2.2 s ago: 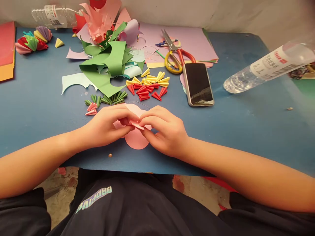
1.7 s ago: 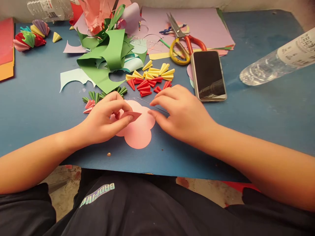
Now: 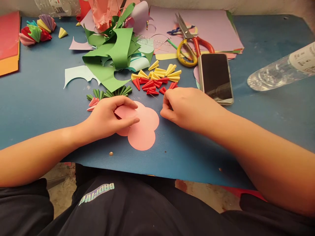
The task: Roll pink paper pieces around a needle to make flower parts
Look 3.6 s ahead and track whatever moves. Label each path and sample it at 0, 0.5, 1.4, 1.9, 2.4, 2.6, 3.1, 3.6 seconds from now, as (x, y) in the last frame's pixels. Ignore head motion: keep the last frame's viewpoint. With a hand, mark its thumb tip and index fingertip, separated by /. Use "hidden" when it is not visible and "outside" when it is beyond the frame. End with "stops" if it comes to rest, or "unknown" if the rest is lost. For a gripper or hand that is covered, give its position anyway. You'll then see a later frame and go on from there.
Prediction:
small pink paper piece: (126, 113) (127, 115) (131, 109) (132, 108) (130, 111) (130, 111) (131, 113) (131, 113)
long thin needle: (158, 102) (148, 118) (147, 103) (152, 95) (150, 94) (150, 95) (154, 102) (154, 101)
left hand: (138, 120)/(135, 110) (139, 123)/(135, 114) (135, 124)/(144, 100) (141, 115)/(132, 110) (146, 114)/(136, 119) (149, 116)/(137, 120) (148, 122)/(140, 121) (143, 118)/(140, 118)
right hand: (166, 107)/(165, 109) (145, 116)/(152, 112) (140, 107)/(147, 105) (141, 105)/(147, 103) (139, 111)/(141, 109) (138, 116)/(142, 114) (141, 117)/(141, 117) (141, 117)/(143, 119)

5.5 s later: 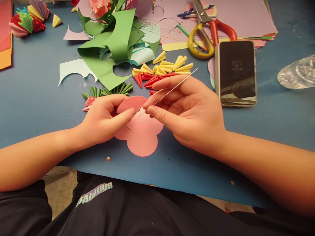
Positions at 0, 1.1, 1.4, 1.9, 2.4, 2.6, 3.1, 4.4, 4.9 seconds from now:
long thin needle: (167, 94) (150, 95) (145, 95) (163, 92) (160, 96) (160, 96) (164, 102) (158, 96) (161, 99)
right hand: (144, 111)/(154, 95) (143, 124)/(153, 105) (140, 124)/(149, 104) (140, 120)/(148, 112) (142, 117)/(145, 114) (142, 120)/(145, 119) (139, 127)/(144, 125) (140, 121)/(143, 117) (140, 125)/(146, 127)

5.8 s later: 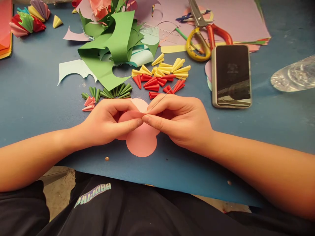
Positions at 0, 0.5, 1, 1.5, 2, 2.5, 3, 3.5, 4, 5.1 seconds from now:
long thin needle: (159, 101) (161, 102) (162, 102) (162, 99) (157, 99) (157, 101) (166, 98) (162, 104) (162, 97) (159, 102)
left hand: (142, 121)/(140, 123) (143, 122)/(139, 127) (142, 122)/(140, 125) (142, 118)/(138, 123) (140, 118)/(135, 125) (144, 119)/(132, 130) (145, 120)/(133, 130) (143, 122)/(130, 133) (140, 119)/(138, 127) (142, 121)/(127, 132)
right hand: (142, 120)/(148, 124) (142, 121)/(150, 127) (141, 121)/(150, 126) (141, 116)/(145, 118) (141, 116)/(143, 118) (141, 118)/(145, 121) (141, 119)/(148, 123) (141, 123)/(149, 127) (141, 122)/(142, 121) (141, 124)/(148, 125)

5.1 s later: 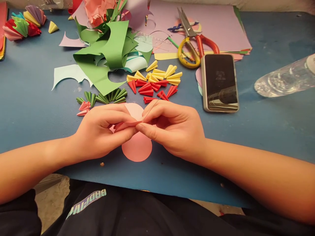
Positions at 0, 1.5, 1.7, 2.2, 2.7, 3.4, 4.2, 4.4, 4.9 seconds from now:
small pink paper piece: (127, 125) (128, 122) (128, 123) (131, 116) (127, 120) (128, 123) (129, 127) stops
long thin needle: (152, 108) (155, 104) (154, 108) (156, 106) (156, 102) (154, 102) (154, 109) (150, 110) (154, 109)
left hand: (136, 126)/(122, 138) (145, 128)/(119, 134) (144, 128)/(119, 136) (140, 121)/(130, 132) (133, 124)/(121, 133) (138, 128)/(116, 135) (133, 132)/(117, 138) (133, 129)/(117, 137) (131, 130)/(121, 139)
right hand: (136, 129)/(143, 130) (137, 123)/(143, 128) (137, 125)/(144, 129) (136, 123)/(149, 125) (134, 125)/(141, 124) (133, 127)/(144, 130) (131, 133)/(142, 133) (133, 131)/(137, 130) (134, 130)/(139, 132)

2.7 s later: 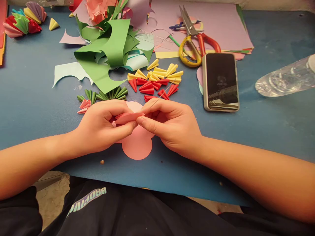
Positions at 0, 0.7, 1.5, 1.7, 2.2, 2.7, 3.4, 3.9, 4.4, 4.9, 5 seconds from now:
small pink paper piece: (128, 118) (129, 121) (129, 125) (129, 123) (129, 125) (129, 123) (126, 117) (129, 118) (133, 115) stops
long thin needle: (157, 100) (155, 100) (155, 107) (151, 108) (155, 107) (156, 106) (162, 90) (147, 99) (148, 97) stops
left hand: (134, 122)/(121, 131) (138, 126)/(117, 133) (133, 130)/(117, 135) (133, 127)/(117, 134) (132, 128)/(122, 137) (138, 125)/(120, 134) (135, 119)/(118, 128) (135, 123)/(123, 129) (137, 123)/(130, 127) (138, 121)/(140, 123) (138, 122)/(139, 122)
right hand: (134, 123)/(142, 122) (134, 124)/(144, 128) (131, 131)/(142, 130) (133, 128)/(138, 128) (134, 128)/(140, 130) (136, 125)/(144, 130) (152, 93)/(155, 91) (138, 121)/(138, 121) (135, 126)/(140, 119) (141, 120)/(137, 120) (141, 121)/(138, 121)

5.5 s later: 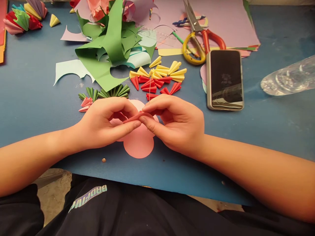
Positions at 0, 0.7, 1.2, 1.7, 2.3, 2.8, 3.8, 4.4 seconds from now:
small pink paper piece: (137, 117) (125, 116) (127, 116) (128, 117) (129, 114) (128, 117) (129, 118) (128, 121)
long thin needle: (150, 94) (153, 100) (154, 100) (166, 104) (157, 103) (166, 99) (154, 98) (158, 103)
left hand: (143, 126)/(136, 124) (138, 123)/(131, 115) (144, 125)/(135, 118) (143, 126)/(132, 119) (147, 123)/(138, 124) (144, 126)/(139, 127) (142, 126)/(136, 130) (137, 127)/(133, 130)
right hand: (141, 121)/(141, 118) (142, 111)/(150, 106) (137, 122)/(143, 112) (136, 133)/(141, 123) (138, 123)/(142, 121) (138, 125)/(140, 125) (136, 123)/(138, 125) (137, 125)/(141, 127)

